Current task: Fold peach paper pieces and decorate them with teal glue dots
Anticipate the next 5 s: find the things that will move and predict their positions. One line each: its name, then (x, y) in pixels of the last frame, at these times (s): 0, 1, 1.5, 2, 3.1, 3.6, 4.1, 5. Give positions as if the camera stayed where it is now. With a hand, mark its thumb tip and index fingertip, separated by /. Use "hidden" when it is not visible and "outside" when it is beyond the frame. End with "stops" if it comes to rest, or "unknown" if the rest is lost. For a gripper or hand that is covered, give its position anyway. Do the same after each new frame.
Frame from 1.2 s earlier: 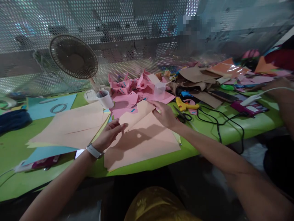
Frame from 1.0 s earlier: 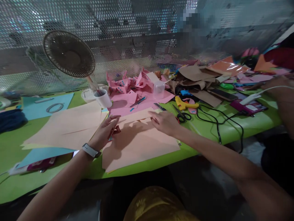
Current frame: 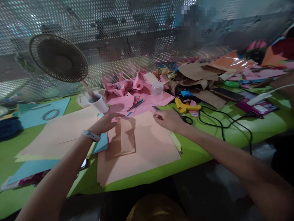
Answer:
folded peach paper piece: (125, 136) (122, 141) (122, 141) (122, 141) (124, 136) (131, 130) (131, 124) (129, 124)
teal strip: (136, 105) (134, 106) (130, 110) (137, 121) (150, 128) (153, 122) (142, 134) (129, 140)
left hand: (117, 123)/(125, 116) (114, 124)/(117, 117) (111, 121)/(113, 115) (126, 127)/(134, 139) (149, 147)/(151, 149) (126, 146)/(125, 152) (121, 121)/(118, 118) (136, 132)/(136, 137)
right hand: (156, 117)/(154, 117) (130, 111)/(130, 112) (131, 96)/(131, 97) (140, 120)/(138, 120) (146, 127)/(145, 128) (153, 117)/(153, 120) (140, 129)/(140, 130) (138, 126)/(140, 129)

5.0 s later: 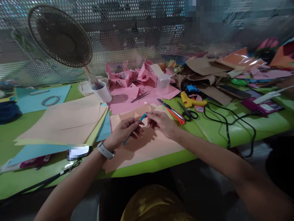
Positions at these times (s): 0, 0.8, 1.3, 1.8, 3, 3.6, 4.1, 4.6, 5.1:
teal strip: (135, 129) (134, 132) (132, 134) (133, 135) (133, 139) (132, 139) (132, 139) stops
right hand: (145, 115)/(147, 119) (143, 122)/(142, 119) (144, 123)/(142, 123) (143, 123)/(141, 123) (142, 124)/(141, 126) (143, 124)/(143, 128) (144, 125)/(141, 126) (145, 124)/(142, 124) (145, 122)/(144, 125)

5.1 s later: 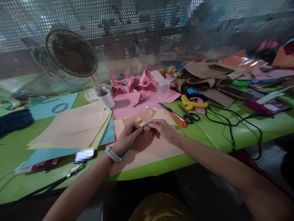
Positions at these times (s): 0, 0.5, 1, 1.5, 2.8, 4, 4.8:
teal strip: (133, 141) (133, 142) (135, 139) (134, 140) (135, 142) (142, 130) (142, 130)
black-handled scissors: (189, 115) (189, 115) (189, 115) (189, 115) (189, 115) (188, 115) (169, 114)
left hand: (144, 128)/(140, 130) (145, 128)/(141, 130) (145, 129)/(140, 131) (146, 130)/(140, 131) (147, 129)/(145, 134) stops
right hand: (147, 125)/(146, 128) (147, 124)/(147, 130) (147, 124)/(148, 130) (144, 127)/(146, 130) (145, 126)/(146, 128) (187, 116)/(191, 114) unknown

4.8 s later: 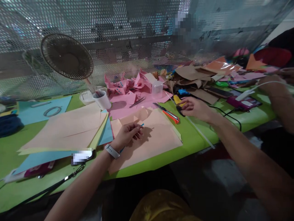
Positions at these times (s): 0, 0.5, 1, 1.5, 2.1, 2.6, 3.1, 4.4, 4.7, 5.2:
black-handled scissors: (163, 111) (148, 110) (152, 113) (148, 114) (153, 112) (165, 111) (162, 110) (168, 113) stops
left hand: (143, 126)/(142, 130) (142, 125)/(141, 129) (142, 124)/(141, 129) (142, 125)/(141, 130) (143, 126)/(141, 130) (142, 126)/(142, 129) (143, 126)/(142, 131) (141, 128)/(141, 128) (140, 124)/(140, 122) (142, 129)/(141, 132)

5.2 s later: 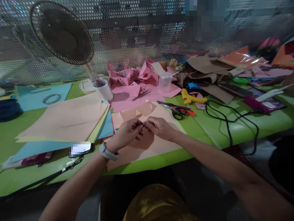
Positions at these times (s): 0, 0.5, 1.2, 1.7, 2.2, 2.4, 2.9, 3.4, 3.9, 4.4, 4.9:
black-handled scissors: (176, 110) (176, 110) (172, 110) (161, 125) (159, 131) (159, 132) (159, 132) (159, 131) stops
right hand: (144, 123)/(149, 128) (153, 113)/(155, 118) (180, 116)/(183, 114) (158, 131)/(164, 132) (154, 139)/(161, 141) (153, 141)/(162, 141) (153, 142)/(161, 142) (153, 142)/(162, 141) (153, 142)/(161, 141) stops

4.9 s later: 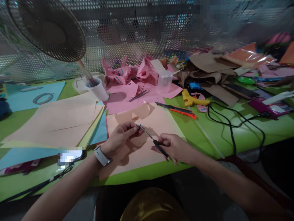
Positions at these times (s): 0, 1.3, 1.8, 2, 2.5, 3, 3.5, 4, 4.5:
teal strip: (140, 126) (134, 123) (136, 126) (136, 125) (137, 126) (138, 127) (140, 129) stops
black-handled scissors: (155, 141) (170, 126) (173, 128) stops
left hand: (141, 126)/(140, 130) (134, 124)/(133, 123) (137, 128)/(133, 124) (137, 127)/(132, 124) (138, 127)/(133, 126) (138, 128)/(134, 127) (140, 132)/(135, 131) (140, 131)/(136, 127) (140, 132)/(136, 128)
right hand: (147, 150)/(159, 148) (171, 127)/(178, 124) (169, 120)/(172, 120) (142, 126)/(144, 127) (138, 129)/(139, 127) (139, 131)/(140, 129) (141, 131)/(141, 129) (140, 132)/(141, 130) (142, 128)/(141, 130)

